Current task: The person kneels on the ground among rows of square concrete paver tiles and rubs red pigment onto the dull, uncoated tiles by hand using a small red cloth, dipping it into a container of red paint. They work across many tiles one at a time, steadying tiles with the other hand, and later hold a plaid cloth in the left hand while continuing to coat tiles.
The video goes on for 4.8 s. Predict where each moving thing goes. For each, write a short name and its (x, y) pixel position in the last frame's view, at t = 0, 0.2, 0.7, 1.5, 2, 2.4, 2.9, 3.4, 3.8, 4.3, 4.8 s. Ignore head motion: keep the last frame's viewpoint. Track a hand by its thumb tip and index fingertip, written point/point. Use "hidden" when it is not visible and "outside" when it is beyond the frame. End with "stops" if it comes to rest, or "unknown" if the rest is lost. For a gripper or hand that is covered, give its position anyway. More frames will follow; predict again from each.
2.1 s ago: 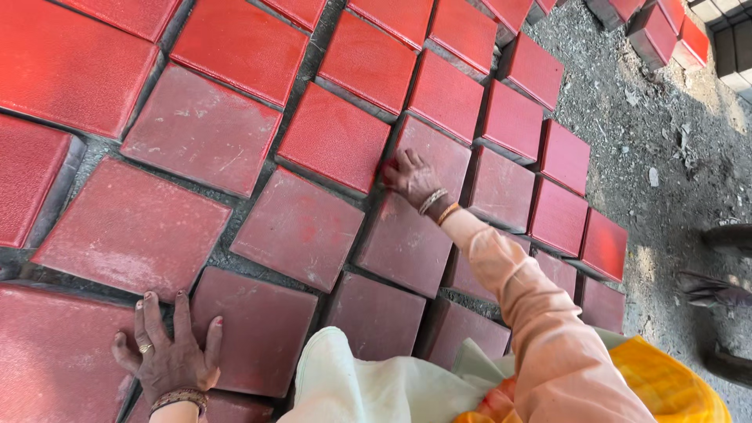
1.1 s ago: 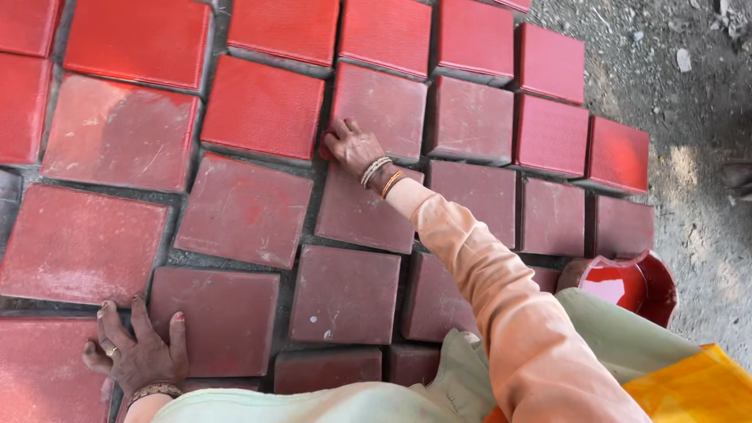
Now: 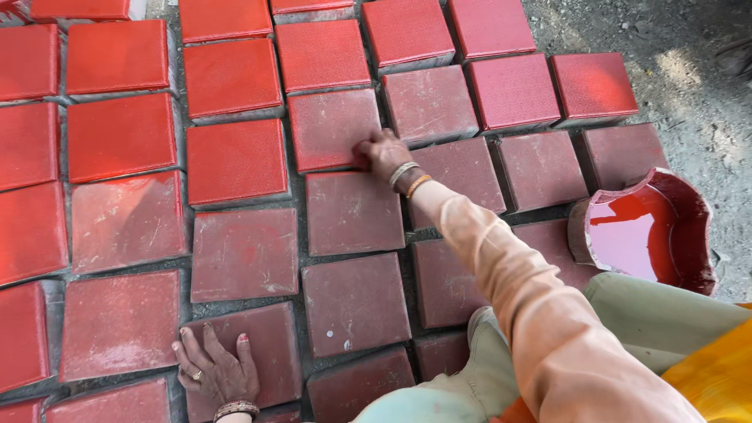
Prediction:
small red paint-soaked cloth: (363, 153) (391, 149) (370, 96) (326, 146) (323, 101) (386, 141) (345, 101) (332, 141) (374, 113) (297, 110) (367, 153)
left hand: (243, 339)/(204, 328) (248, 335)/(210, 327) (252, 343)/(216, 336) (272, 328)/(234, 318) (271, 329)/(234, 319) (264, 332)/(227, 324) (264, 331)/(227, 323) (261, 328)/(225, 320) (256, 334)/(223, 323) (263, 333)/(227, 324) (260, 336)/(227, 335)
right hand: (368, 154)/(358, 151) (395, 151)/(399, 145) (374, 88)/(373, 84) (336, 140)/(328, 140) (324, 86)/(319, 88) (401, 136)/(387, 135) (352, 88)/(343, 91) (338, 136)/(329, 138) (370, 104)/(369, 102) (287, 102)/(285, 102) (381, 154)/(372, 149)

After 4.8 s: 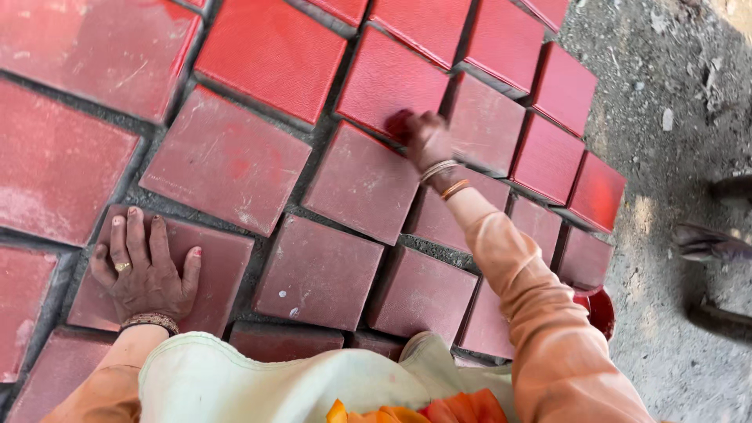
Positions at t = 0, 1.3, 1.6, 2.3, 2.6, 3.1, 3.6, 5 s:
small red paint-soaked cloth: (401, 125) (430, 82) (431, 81) (459, 166) (494, 168) (501, 127) (453, 67) (448, 82)
left hand: (195, 248)/(155, 228) (172, 256)/(106, 239) (183, 256)/(112, 243) (186, 249)/(111, 238) (185, 248)/(111, 237) unknown
right hand: (414, 134)/(409, 124) (431, 98)/(434, 99) (434, 90)/(437, 90) (462, 174)/(461, 165) (497, 172)/(501, 168) (505, 122)/(512, 120) (458, 64)/(453, 55) (455, 82)/(455, 72)

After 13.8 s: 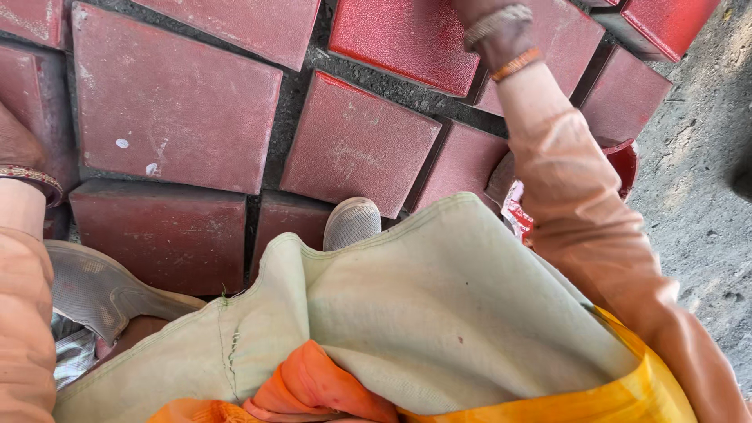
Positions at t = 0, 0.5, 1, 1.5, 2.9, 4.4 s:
small red paint-soaked cloth: hidden hidden (392, 38) (364, 66) outside (562, 137)
curvy red paint container: (576, 188) (576, 188) (576, 188) (576, 188) (576, 188) (540, 196)

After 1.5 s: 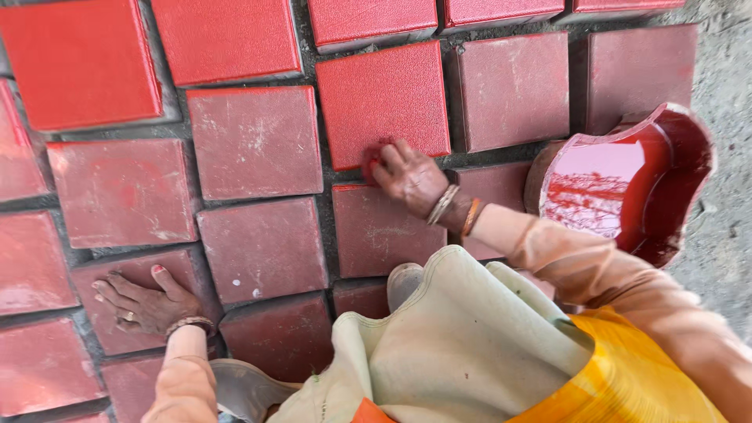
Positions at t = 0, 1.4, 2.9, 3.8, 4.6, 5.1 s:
small red paint-soaked cloth: (377, 161) (390, 37) (555, 144) (675, 302) (714, 208) (735, 267)
curvy red paint container: (623, 188) (623, 188) (609, 193) (632, 315) stops
left hand: (157, 262)/(107, 276) (145, 254)/(94, 264) (477, 184)/(479, 158) (520, 294)/(507, 243) (486, 218)/(483, 217) (625, 185)/(562, 210)
right hand: (395, 183)/(384, 166) (393, 38)/(393, 27) (545, 175)/(582, 148) (682, 320)/(725, 305) (708, 220)/(725, 205) (732, 283)/outside

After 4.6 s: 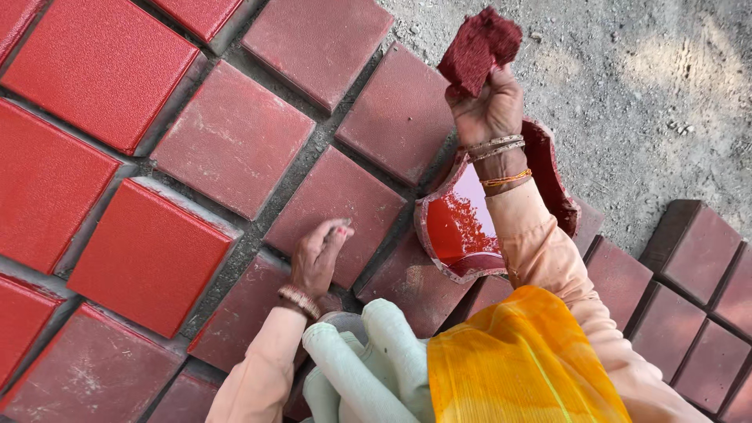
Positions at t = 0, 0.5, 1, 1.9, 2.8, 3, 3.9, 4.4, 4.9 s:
small red paint-soaked cloth: (479, 51) (533, 82) (501, 93) (469, 205) (541, 132) (467, 69) (224, 78) (314, 133) (261, 213)
left hand: (339, 230)/(345, 224) (418, 91)/(403, 151) (385, 28)/(383, 87) (335, 272)/(331, 270) (294, 338)/(292, 332) (295, 358)/(291, 339) (300, 394)/(296, 359) (295, 392)/(297, 356) (292, 392)/(296, 356)
right hand: (485, 63)/(485, 41) (544, 98)/(561, 67) (512, 110)/(528, 85) (475, 216)/(463, 199) (553, 128)/(543, 115) (486, 65)/(476, 52) (227, 78)/(213, 76) (335, 142)/(324, 139) (285, 223)/(266, 219)

